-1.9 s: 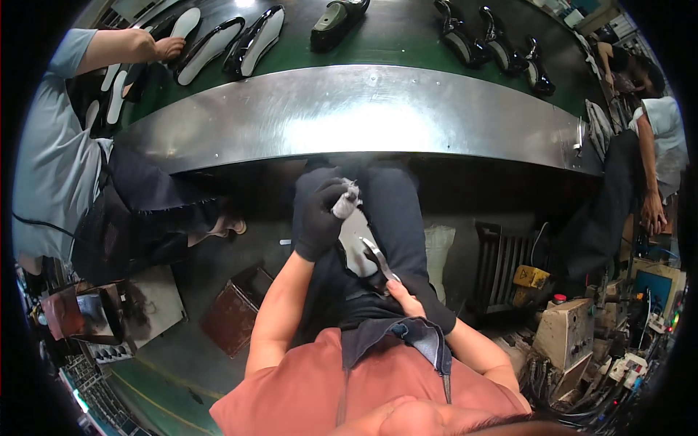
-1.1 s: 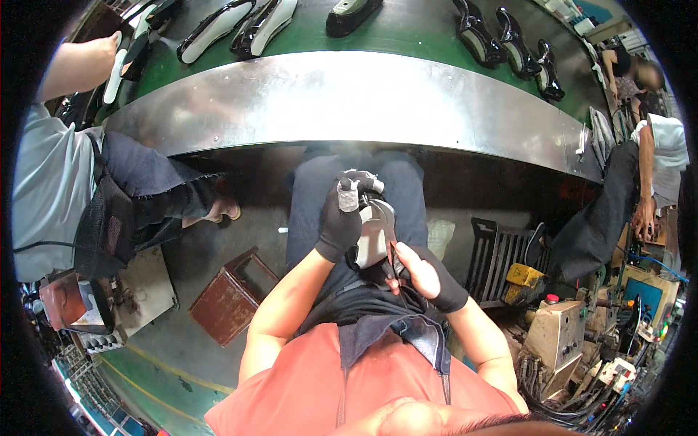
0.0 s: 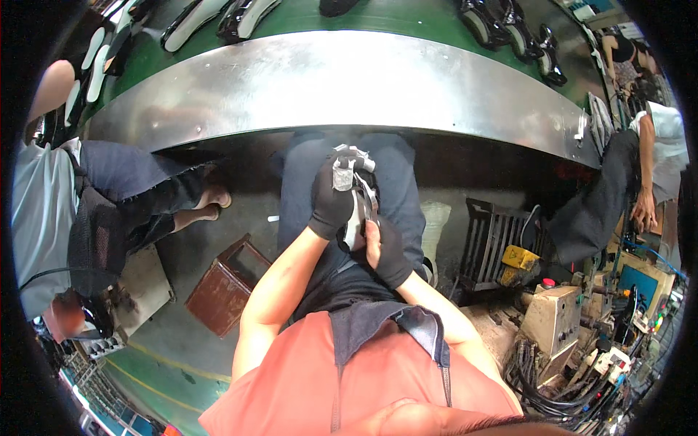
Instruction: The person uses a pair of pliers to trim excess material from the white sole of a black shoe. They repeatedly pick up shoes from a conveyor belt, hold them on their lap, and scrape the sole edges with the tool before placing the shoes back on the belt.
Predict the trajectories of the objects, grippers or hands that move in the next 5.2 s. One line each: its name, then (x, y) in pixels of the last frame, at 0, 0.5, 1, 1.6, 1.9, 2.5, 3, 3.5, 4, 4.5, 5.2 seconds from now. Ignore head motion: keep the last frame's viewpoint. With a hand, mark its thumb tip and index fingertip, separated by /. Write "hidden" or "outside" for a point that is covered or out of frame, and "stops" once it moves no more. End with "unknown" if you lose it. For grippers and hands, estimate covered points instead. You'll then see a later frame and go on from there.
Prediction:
metal lasting pliers: (366, 207) (381, 218) (380, 296) (389, 243) (394, 208) (395, 206) (383, 225) (390, 217) (417, 203) (394, 253) (393, 257)
black shoe with white sole: (356, 207) (364, 214) (358, 253) (365, 258) (372, 212) (373, 209) (375, 209) (377, 210) (366, 208) (364, 218) (370, 208)
left hand: (345, 161)/(368, 167) (346, 170)/(371, 174) (295, 238)/(361, 216) (316, 228)/(357, 211) (356, 193)/(341, 176) (364, 231)/(346, 208) (361, 234)/(351, 209) (357, 245)/(352, 210) (365, 194)/(338, 172) (364, 269)/(334, 241) (367, 242)/(362, 230)
right hand: (370, 224)/(365, 232) (384, 229)/(380, 245) (379, 293)/(382, 281) (385, 298)/(389, 288) (399, 211)/(391, 235) (403, 207)/(388, 223) (390, 236)/(377, 249) (404, 229)/(422, 224) (427, 216)/(453, 217) (404, 263)/(408, 265) (406, 265)/(420, 262)

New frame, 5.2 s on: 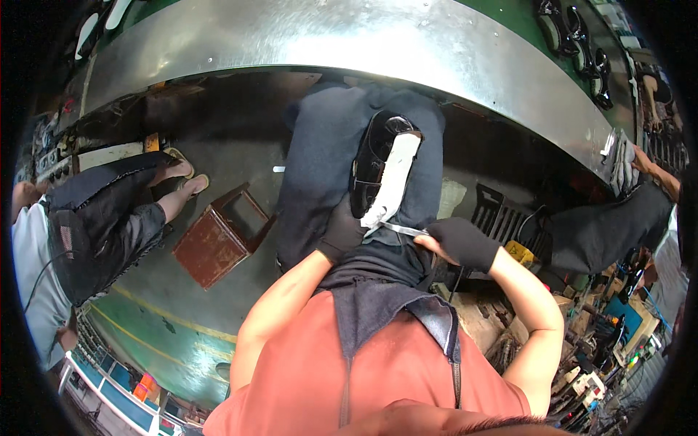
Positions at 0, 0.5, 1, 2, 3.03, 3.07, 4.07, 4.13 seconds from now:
metal lasting pliers: (404, 230) (362, 272) (450, 224) (379, 227) (388, 213) (381, 211) (427, 197) (426, 201)
black shoe with white sole: (386, 172) (386, 174) (319, 195) (372, 156) (383, 168) (384, 167) (556, 18) (556, 18)
left hand: (378, 209)/(374, 195) (381, 233)/(373, 194) (321, 192)/(296, 148) (362, 181)/(349, 153) (380, 172)/(374, 151) (381, 174)/(373, 149) (522, 29)/(522, 25) (509, 21)/(506, 7)
right hand: (417, 242)/(431, 241) (389, 263)/(407, 250) (448, 242)/(448, 254) (392, 241)/(409, 229) (419, 237)/(426, 231) (414, 235)/(419, 227) (435, 205)/(415, 218) (430, 210)/(414, 222)

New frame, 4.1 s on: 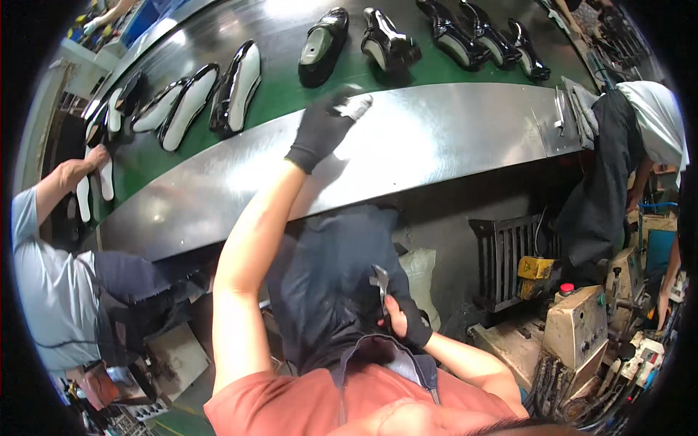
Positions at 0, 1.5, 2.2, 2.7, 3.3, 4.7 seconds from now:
metal lasting pliers: (383, 290) (383, 287) (327, 299) (329, 281) (324, 290) (342, 269)
black shoe with white sole: (323, 47) (273, 213) (303, 313) (304, 307) (294, 300) (334, 284)
left hand: (356, 99)/(350, 83) (213, 231)/(208, 207) (271, 267)/(313, 264) (287, 252)/(318, 251) (275, 268)/(311, 261) (330, 275)/(315, 260)
right hand: (386, 297)/(380, 310) (390, 294)/(380, 311) (341, 308)/(324, 316) (334, 297)/(339, 300) (324, 305)/(327, 311) (351, 265)/(352, 288)

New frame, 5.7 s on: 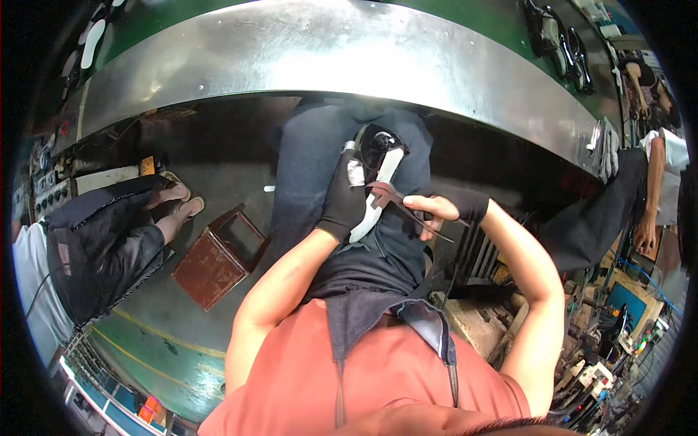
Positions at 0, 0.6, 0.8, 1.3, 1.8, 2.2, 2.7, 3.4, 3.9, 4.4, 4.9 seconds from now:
metal lasting pliers: (395, 199) (396, 221) (388, 237) (388, 230) (400, 222) (391, 239) (419, 237) (393, 219) (386, 218) (394, 199) (350, 278)
black shoe with white sole: (376, 180) (366, 188) (372, 187) (373, 182) (369, 193) (373, 190) (384, 182) (384, 176) (377, 177) (388, 176) (392, 178)
left hand: (362, 166)/(353, 147) (362, 244)/(338, 210) (370, 239)/(342, 208) (357, 216)/(361, 206) (351, 226)/(368, 222) (372, 243)/(356, 209) (369, 207)/(354, 175) (369, 202)/(346, 170) (336, 159)/(375, 160) (356, 163)/(384, 165) (384, 203)/(367, 159)
right hand: (405, 200)/(413, 223) (406, 234)/(411, 241) (394, 245)/(404, 245) (403, 242)/(418, 239) (410, 236)/(428, 239) (408, 251)/(425, 243) (430, 261)/(436, 268) (408, 236)/(420, 234) (402, 230)/(411, 233) (413, 217)/(427, 209) (379, 272)/(395, 248)

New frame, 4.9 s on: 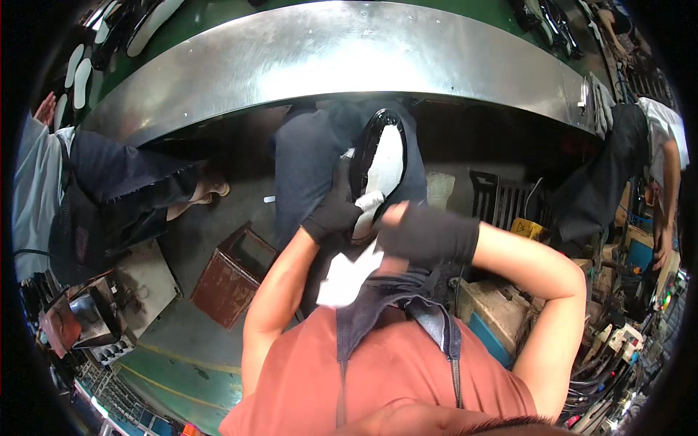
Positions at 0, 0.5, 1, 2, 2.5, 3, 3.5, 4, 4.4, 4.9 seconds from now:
metal lasting pliers: (351, 272) (416, 212) (400, 190) (399, 206) (413, 208) (377, 203) (363, 180) (385, 183) (381, 258) (375, 233)
black shoe with white sole: (380, 169) (369, 175) (375, 168) outside stops
black shoe with white sole: hidden hidden hidden outside (312, 173) (364, 185) (356, 181) (367, 179) (356, 214) (372, 255)
left hand: (378, 195)/(355, 155) (350, 168)/(359, 159) (380, 202)/(352, 149) outside (285, 165)/(268, 127) (341, 123)/(369, 127) (336, 125)/(363, 132) (359, 126)/(378, 132) (296, 192)/(356, 168) (348, 259)/(382, 230)
right hand: (379, 262)/(392, 237) (430, 227)/(440, 226) (419, 204)/(431, 198) (411, 218)/(411, 239) (421, 220)/(413, 242) (391, 214)/(370, 224) (369, 198)/(367, 211) (387, 200)/(378, 217) (382, 267)/(378, 256) (400, 291)/(396, 278)

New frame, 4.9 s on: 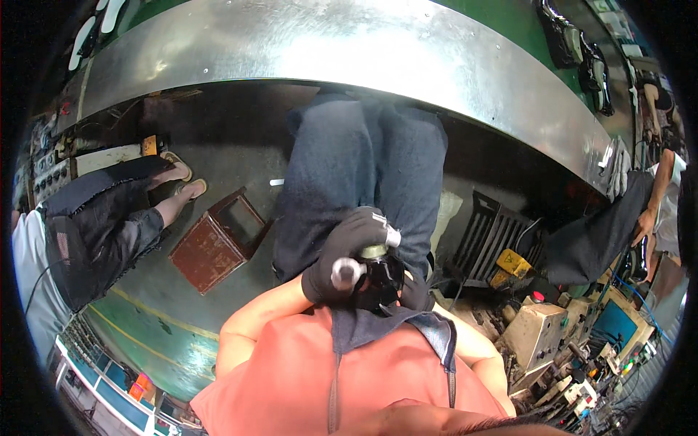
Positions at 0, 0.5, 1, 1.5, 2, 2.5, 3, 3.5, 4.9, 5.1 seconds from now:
metal lasting pliers: (378, 242) (381, 209) (376, 216) (396, 277) (409, 186) (393, 190) (406, 196) (406, 234) (381, 232) (381, 235)
black shoe with white sole: (380, 275) (376, 191) (371, 187) (374, 231) (381, 192) (386, 175) (377, 179) (377, 186) stops
left hand: (357, 278)/(392, 248) (336, 148)/(384, 156) (335, 151)/(386, 170) (319, 174)/(370, 176) (380, 203)/(357, 167) (378, 210)/(357, 173) (386, 183)/(350, 142) (364, 223)/(344, 197) (356, 232)/(352, 216) (361, 217)/(360, 208)
right hand: (384, 298)/(384, 285) (386, 221)/(368, 241) (364, 234)/(361, 229) (384, 276)/(392, 265) (417, 198)/(401, 212) (411, 201)/(428, 197) (423, 212)/(451, 210) (414, 247)/(416, 259) (391, 242)/(408, 234) (394, 244)/(410, 235)

